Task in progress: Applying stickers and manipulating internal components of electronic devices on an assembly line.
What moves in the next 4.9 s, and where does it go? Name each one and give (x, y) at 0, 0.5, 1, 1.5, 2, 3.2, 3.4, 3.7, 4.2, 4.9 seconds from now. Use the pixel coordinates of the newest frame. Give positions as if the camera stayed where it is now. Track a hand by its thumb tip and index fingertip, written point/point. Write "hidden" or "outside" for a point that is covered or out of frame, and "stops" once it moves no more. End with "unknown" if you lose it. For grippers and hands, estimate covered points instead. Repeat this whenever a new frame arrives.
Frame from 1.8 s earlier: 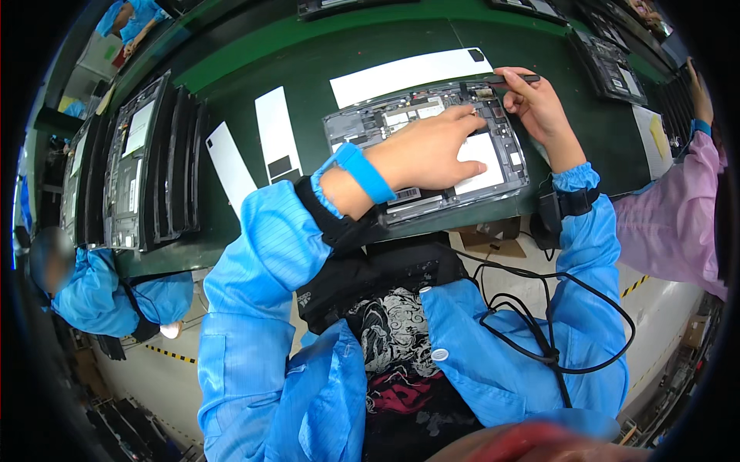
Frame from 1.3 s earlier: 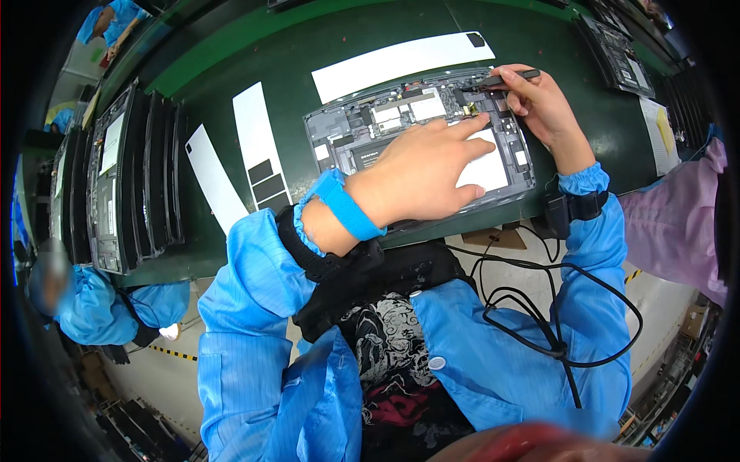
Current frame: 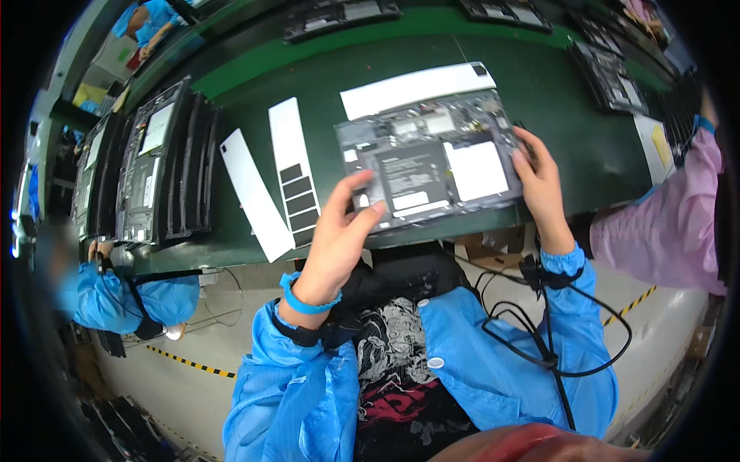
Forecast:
open tablet chassis with battery: (430, 164) (512, 74) (388, 19) (307, 19) stops
open tablet chassis with battery: (342, 17) (356, 16) outside (419, 2) (451, 165) (459, 161) stops
black tweezers: (521, 131) (521, 131) (521, 131) (521, 131) (521, 131) (521, 131) (553, 112) (555, 99) (558, 80) (564, 291)
white backing strip with one black sticker: (416, 88) (416, 88) (416, 88) (416, 88) (416, 88) (416, 88) (416, 88) (426, 84) (482, 50) (552, 241)
full strip of black stickers: hidden hidden hidden hidden hidden hidden hidden (329, 106) (364, 86) (390, 86)
left hand: (382, 204)/(374, 174) (314, 23)/(306, 34) outside (364, 31)/(352, 39) unknown
right hand: (516, 154)/(512, 135) (590, 112)/(589, 100) (447, 9)/(448, 3) (497, 20)/(485, 13) (515, 156)/(520, 126) (532, 143)/(529, 129) (539, 115)/(530, 99) (488, 89)/(480, 63) (542, 80)/(540, 69) (555, 290)/(556, 283)

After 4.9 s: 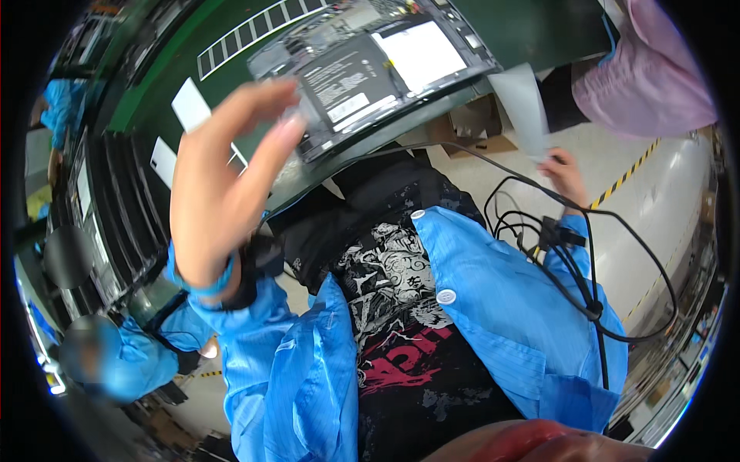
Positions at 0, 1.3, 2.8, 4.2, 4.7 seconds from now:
black tweezers: (556, 159) hidden outside (243, 27) (246, 29)
left hand: (297, 123)/(290, 91) (269, 203)/(266, 197) (247, 104)/(222, 80) (268, 93)/(244, 68) (268, 95)/(243, 66)
right hand: (547, 160)/(545, 153) (455, 122)/(459, 119) outside (229, 35)/(241, 35) (232, 35)/(239, 36)

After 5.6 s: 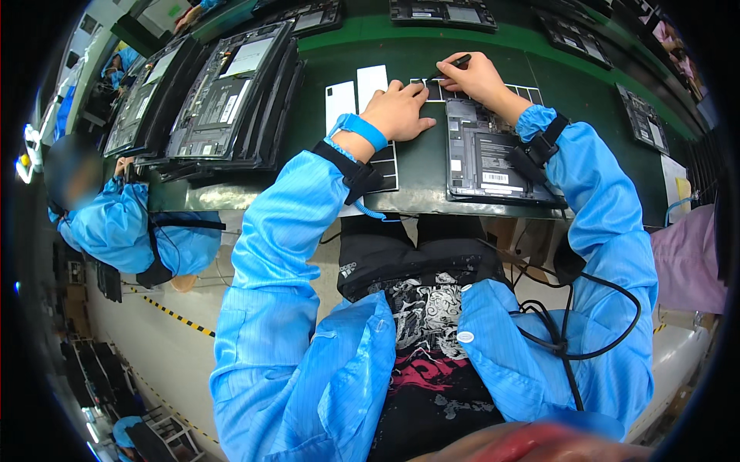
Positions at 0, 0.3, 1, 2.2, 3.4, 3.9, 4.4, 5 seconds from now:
black tweezers: (451, 67) (448, 70) (449, 64) (561, 116) (554, 116) (554, 116) (562, 111) (569, 112)
left hand: (430, 122)/(424, 92) (430, 123)/(423, 93) (430, 122)/(424, 92) (520, 120)/(504, 121) (517, 120)/(501, 120) (513, 119)/(493, 118) (520, 120)/(498, 119) (433, 143)/(414, 127)
right hand: (439, 66)/(440, 69) (437, 66)/(437, 70) (438, 63)/(435, 65) (558, 110)/(550, 110) (547, 110)/(541, 113) (550, 108)/(543, 109) (561, 102)/(552, 103) (568, 106)/(561, 106)

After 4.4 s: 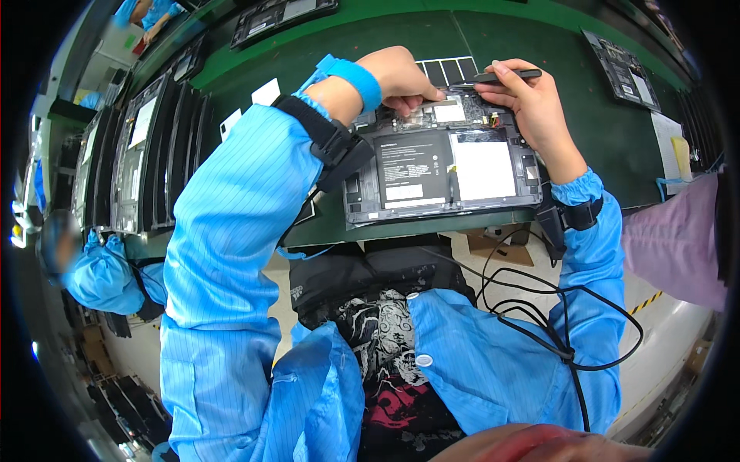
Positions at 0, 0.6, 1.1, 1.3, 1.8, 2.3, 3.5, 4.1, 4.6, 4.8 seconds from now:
open tablet chassis with battery: (284, 17) (284, 17) (284, 17) (251, 24) (229, 28) (176, 18) (128, 160) stops
black tweezers: (502, 76) (515, 75) (361, 2) hidden hidden hidden (319, 89) (316, 107) (321, 96) (375, 73)
white backing strip with small black sticker: (230, 124) (230, 124) (230, 124) (230, 124) (230, 124) (230, 124) (230, 124) (230, 124) (230, 124) (241, 161)
left hand: (446, 99)/(416, 104) (317, 166)/(302, 148) (310, 216)/(290, 174) (315, 218)/(294, 175) (312, 222)/(292, 181) (186, 221)/(119, 225) (296, 174)/(278, 151) (312, 161)/(290, 135) (314, 162)/(291, 135) (289, 161)/(269, 134)
right hand: (498, 65)/(487, 68) (511, 68)/(503, 68) outside/(350, 8) outside outside outside (294, 73)/(316, 86) (301, 117)/(312, 109) (302, 105)/(303, 100) (352, 76)/(354, 74)

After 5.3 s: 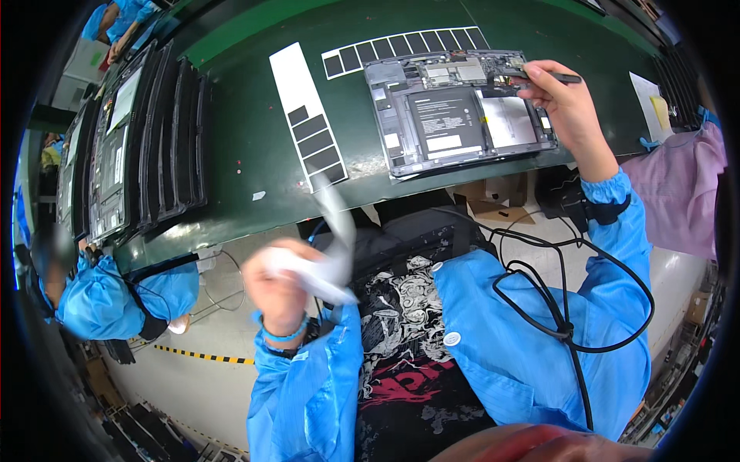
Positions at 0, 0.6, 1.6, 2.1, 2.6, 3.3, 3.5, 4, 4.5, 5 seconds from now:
black tweezers: (543, 76) (629, 200) (575, 85) (470, 49) (468, 52) (473, 55) (472, 55) (476, 51) (475, 51) (480, 46)
white backing strip with small black sticker: (330, 248) (491, 184) hidden hidden hidden hidden hidden hidden hidden hidden
left hand: (303, 256)/(312, 251) (486, 167)/(479, 165) (477, 269)/(482, 256) (427, 132)/(426, 91) (429, 139)/(429, 95) (438, 139)/(437, 99) (438, 140)/(438, 99) (441, 137)/(437, 90) (442, 139)/(437, 88) (380, 131)/(376, 89)
right hand: (533, 66)/(523, 63) (635, 202)/(627, 191) (563, 77)/(551, 67) (455, 45)/(451, 43) (453, 49)/(450, 48) (458, 55)/(454, 54) (459, 52)/(455, 51) (462, 45)/(458, 44) (459, 45)/(456, 49) (470, 35)/(460, 39)

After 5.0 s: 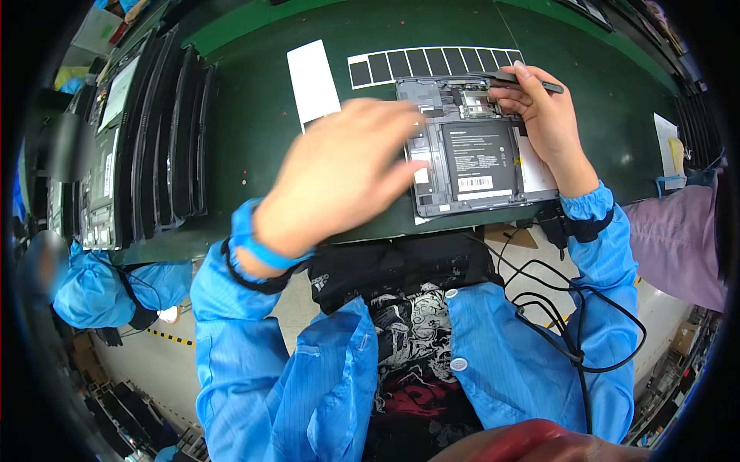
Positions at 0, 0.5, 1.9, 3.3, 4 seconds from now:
black tweezers: (524, 81) (385, 106) (505, 71) (565, 96) (567, 89)
left hand: (409, 166)/(409, 118) (351, 177)/(325, 141) (327, 155)/(304, 127) (530, 188)/(547, 150) (545, 185)/(549, 136)
right hand: (516, 68)/(502, 68) (368, 108)/(374, 104) (484, 66)/(468, 51) (565, 87)/(552, 87) (566, 81)/(552, 77)

